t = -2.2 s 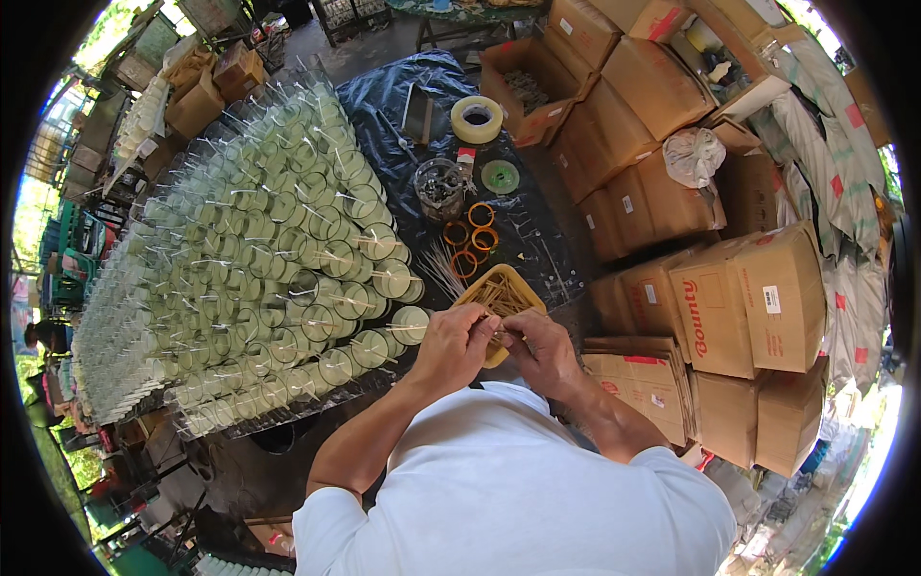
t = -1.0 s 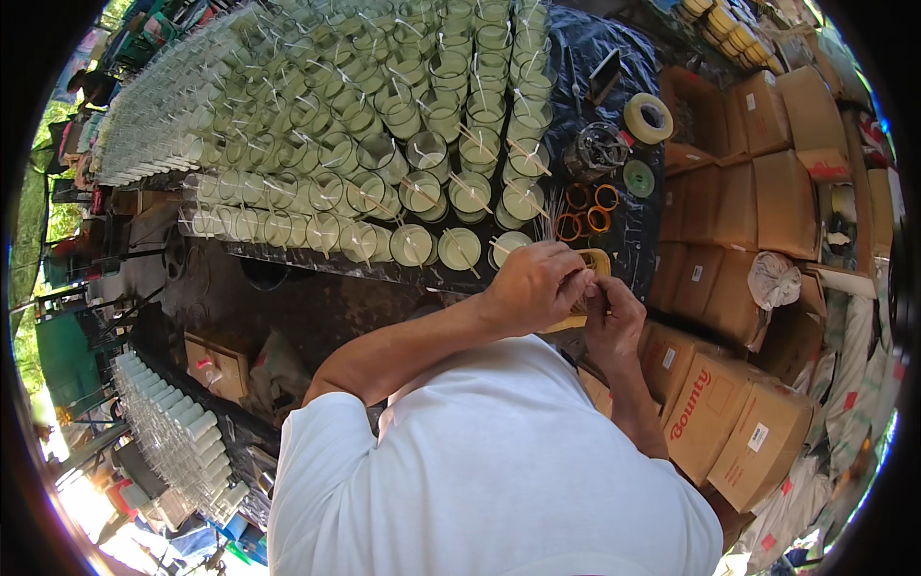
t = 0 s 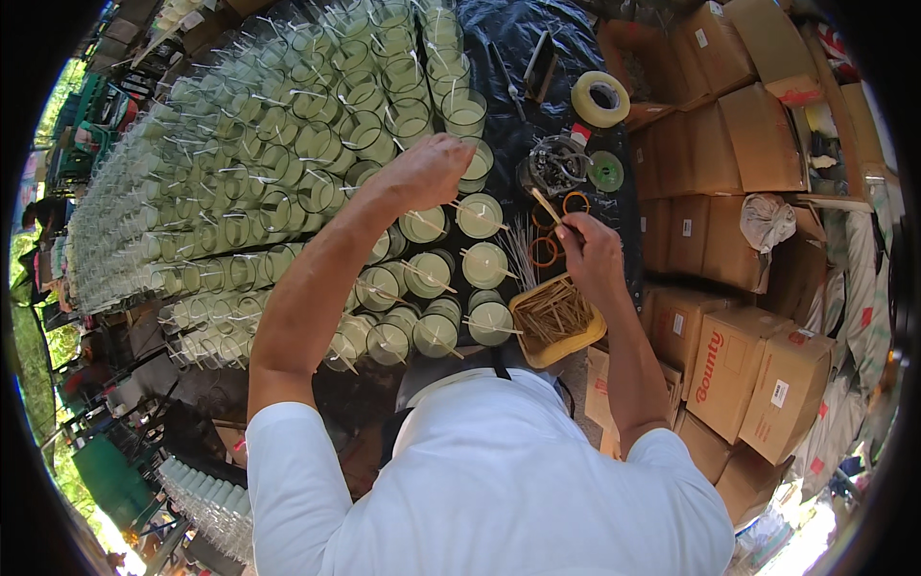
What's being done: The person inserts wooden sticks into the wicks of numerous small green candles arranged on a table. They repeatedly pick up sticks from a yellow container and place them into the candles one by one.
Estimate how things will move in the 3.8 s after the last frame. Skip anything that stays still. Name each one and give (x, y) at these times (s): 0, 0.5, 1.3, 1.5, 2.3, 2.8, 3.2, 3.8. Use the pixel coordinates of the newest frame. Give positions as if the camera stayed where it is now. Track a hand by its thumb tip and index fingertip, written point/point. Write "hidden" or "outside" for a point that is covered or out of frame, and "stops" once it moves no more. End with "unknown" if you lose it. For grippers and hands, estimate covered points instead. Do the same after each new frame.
wooden wick stick: (545, 206) (485, 167) (478, 158) stops
wooden wick stick: hidden hidden hidden hidden hidden hidden (566, 312) (585, 315)
left hand: (448, 171)/(454, 166) (449, 149)/(458, 130) (458, 139)/(468, 118) (466, 143)/(474, 121) (485, 144)/(486, 132) (532, 235)/(528, 213) (548, 279)/(554, 260) (577, 316)/(567, 309)
right hand: (560, 230)/(565, 226) (501, 183)/(513, 186) (503, 184)/(479, 161) (501, 183)/(478, 160) (552, 187)/(545, 175) (564, 315)/(562, 314) (580, 322)/(583, 320) (605, 331)/(600, 325)

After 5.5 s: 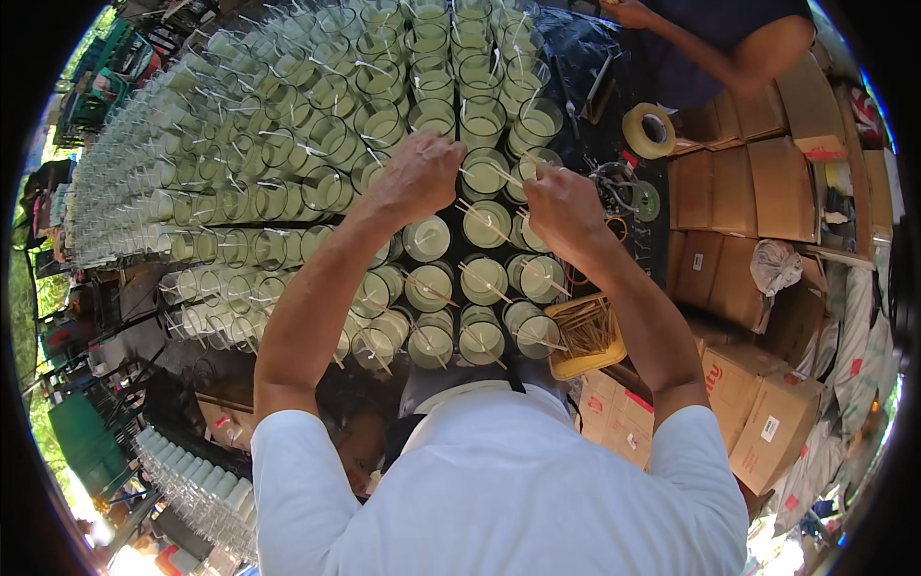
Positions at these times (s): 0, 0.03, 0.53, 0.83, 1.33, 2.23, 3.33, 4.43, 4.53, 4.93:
wooden wick stick: (505, 174) (505, 174) (498, 175) (487, 172) (481, 170) (484, 169) (475, 162) (479, 169) stops
left hand: (443, 168)/(449, 165) (443, 169)/(449, 165) (441, 165)/(448, 159) (446, 157)/(456, 154) (449, 156)/(460, 153) (475, 154)/(473, 154) (453, 158)/(461, 140) (310, 355)/(291, 336) (329, 393)/(311, 377) (409, 435)/(394, 419)
right hand: (538, 201)/(540, 201) (538, 203)/(542, 203) (535, 202)/(531, 194) (519, 195)/(518, 191) (508, 192)/(507, 186) (500, 190)/(497, 184) (502, 173)/(504, 172) (568, 290)/(571, 270) (597, 288)/(604, 268) (597, 331)/(597, 324)

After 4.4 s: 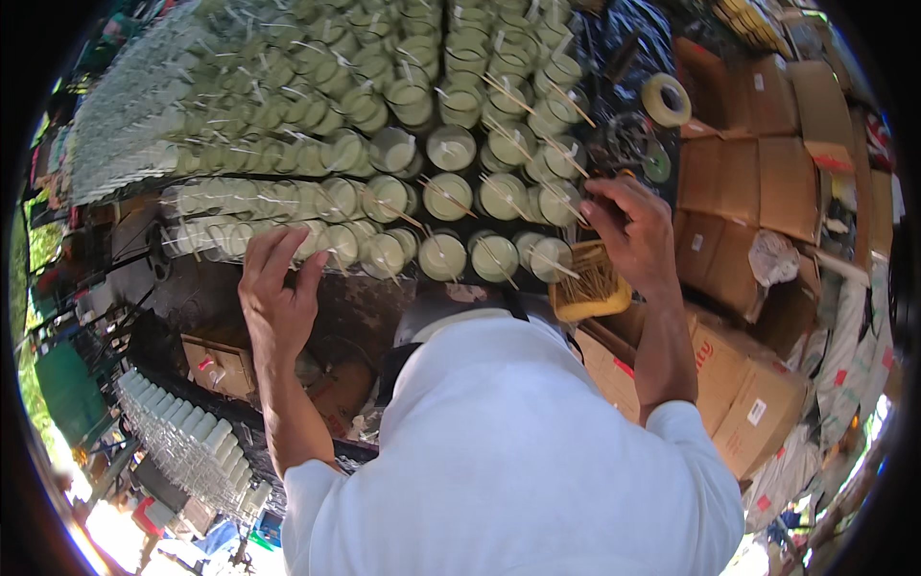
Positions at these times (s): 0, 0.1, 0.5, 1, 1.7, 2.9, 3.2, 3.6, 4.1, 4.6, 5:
wooden wick stick: hidden hidden hidden (579, 250) (429, 366) (341, 218) (328, 224) (379, 274) (465, 266) (511, 212) (490, 199)
left hand: (317, 252)/(300, 230) (332, 297)/(315, 277) (410, 354)/(396, 335) (420, 372)/(408, 352) (407, 378)/(409, 366) (177, 275)/(168, 268) (178, 233)/(172, 222) (263, 201)/(263, 185) (425, 143)/(431, 130) (328, 164)/(328, 139) (332, 179)/(326, 169)
right hand: (587, 206)/(592, 188) (616, 206)/(624, 188) (600, 277)/(601, 271) (594, 251)/(596, 246) (453, 370)/(460, 361) (355, 244)/(353, 236) (334, 249)/(332, 242) (377, 297)/(383, 291) (460, 291)/(466, 283) (512, 235)/(519, 227) (487, 221)/(493, 214)

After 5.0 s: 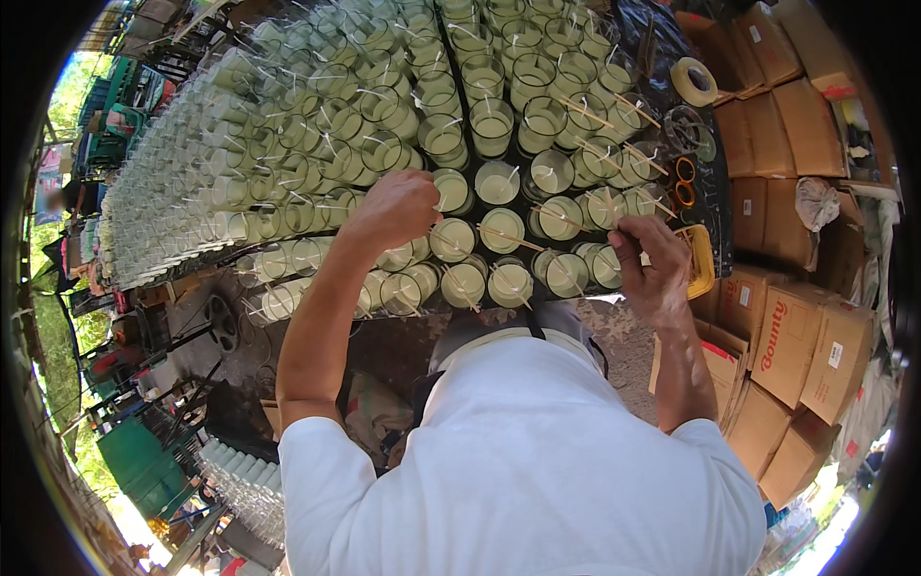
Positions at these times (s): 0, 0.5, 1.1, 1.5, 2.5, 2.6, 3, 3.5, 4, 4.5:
wooden wick stick: (614, 213) (599, 204) (571, 181) (491, 246) hidden hidden hidden hidden (313, 482) (314, 479)
left hand: (438, 218)/(428, 210) (442, 212)/(434, 208) (445, 215)/(446, 209) (473, 274)/(461, 254) (320, 451)/(312, 446) (307, 464)/(300, 463) (297, 493)/(300, 493) (302, 499)/(302, 502) (300, 488)/(305, 488) (305, 481)/(308, 484)
right hand: (615, 233)/(621, 227) (602, 228)/(606, 222) (578, 206)/(582, 198) (512, 248)/(512, 239) (356, 420)/(350, 416) (333, 432)/(333, 426) (301, 464)/(306, 459) (316, 479)/(311, 480) (326, 476)/(318, 474) (326, 481)/(320, 477)

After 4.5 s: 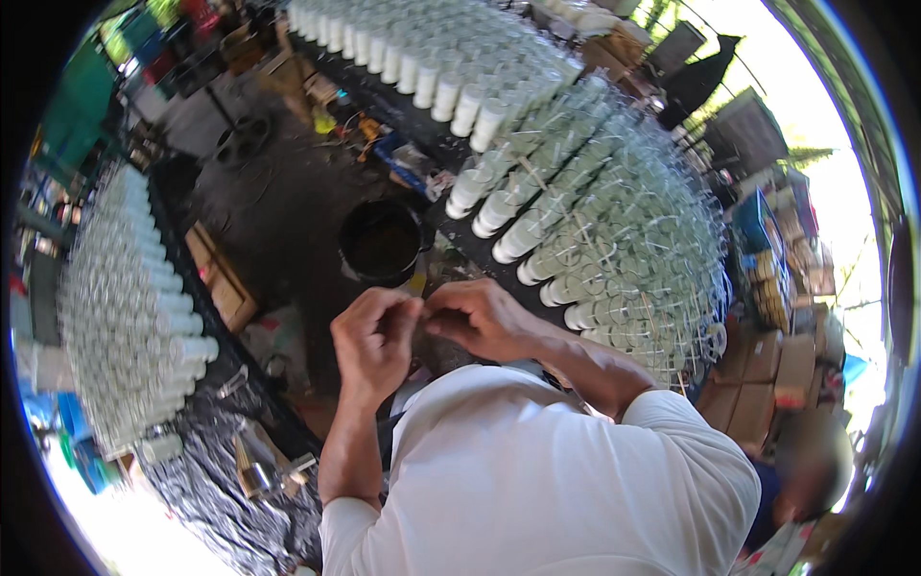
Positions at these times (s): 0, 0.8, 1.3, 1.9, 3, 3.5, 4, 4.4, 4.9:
wooden wick stick: (423, 311) (512, 297) (614, 310) (745, 376) (667, 293) (633, 274) (630, 276) stops
left hand: (407, 301)/(407, 308) (492, 277)/(486, 293) (606, 288)/(598, 294) (657, 281)/(659, 281) (621, 266)/(616, 264) (625, 254)/(622, 252) (626, 260)/(621, 256) (626, 260)/(623, 259) (625, 272)/(622, 263)
right hand: (432, 327)/(429, 316) (528, 320)/(535, 310) (623, 335)/(630, 335) (728, 371)/(726, 368) (671, 306)/(672, 310) (636, 293)/(638, 293) (633, 293)/(632, 289) (628, 291)/(629, 284) (624, 291)/(625, 282)

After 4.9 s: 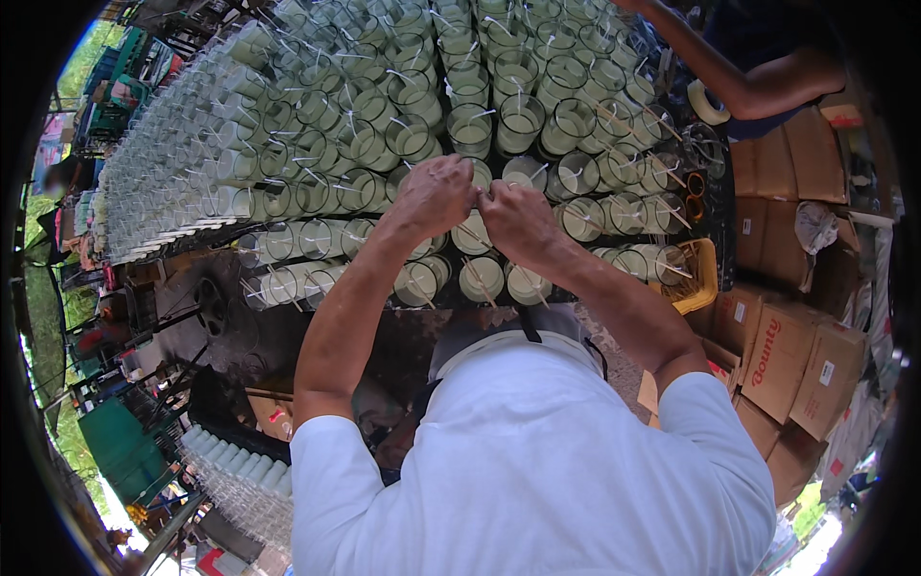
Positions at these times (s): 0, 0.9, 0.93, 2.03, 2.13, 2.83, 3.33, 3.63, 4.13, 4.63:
wooden wick stick: (476, 189) (466, 168) (469, 164) (475, 168) (475, 167) (470, 177) (470, 176) (470, 175) (470, 174) (479, 171)
left hand: (473, 189)/(462, 178) (441, 180)/(462, 172) (442, 180)/(463, 172) (447, 181)/(468, 177) (446, 182)/(472, 179) (452, 189)/(463, 166) (470, 204)/(475, 154) (471, 205)/(477, 155) (467, 190)/(467, 147) (467, 184)/(471, 161)
right hand: (491, 214)/(487, 196) (479, 185)/(478, 181) (480, 184)/(479, 180) (490, 184)/(487, 179) (494, 184)/(489, 179) (480, 188)/(481, 173) (484, 190)/(492, 185) (485, 193)/(494, 186) (481, 184)/(482, 170) (492, 179)/(490, 166)

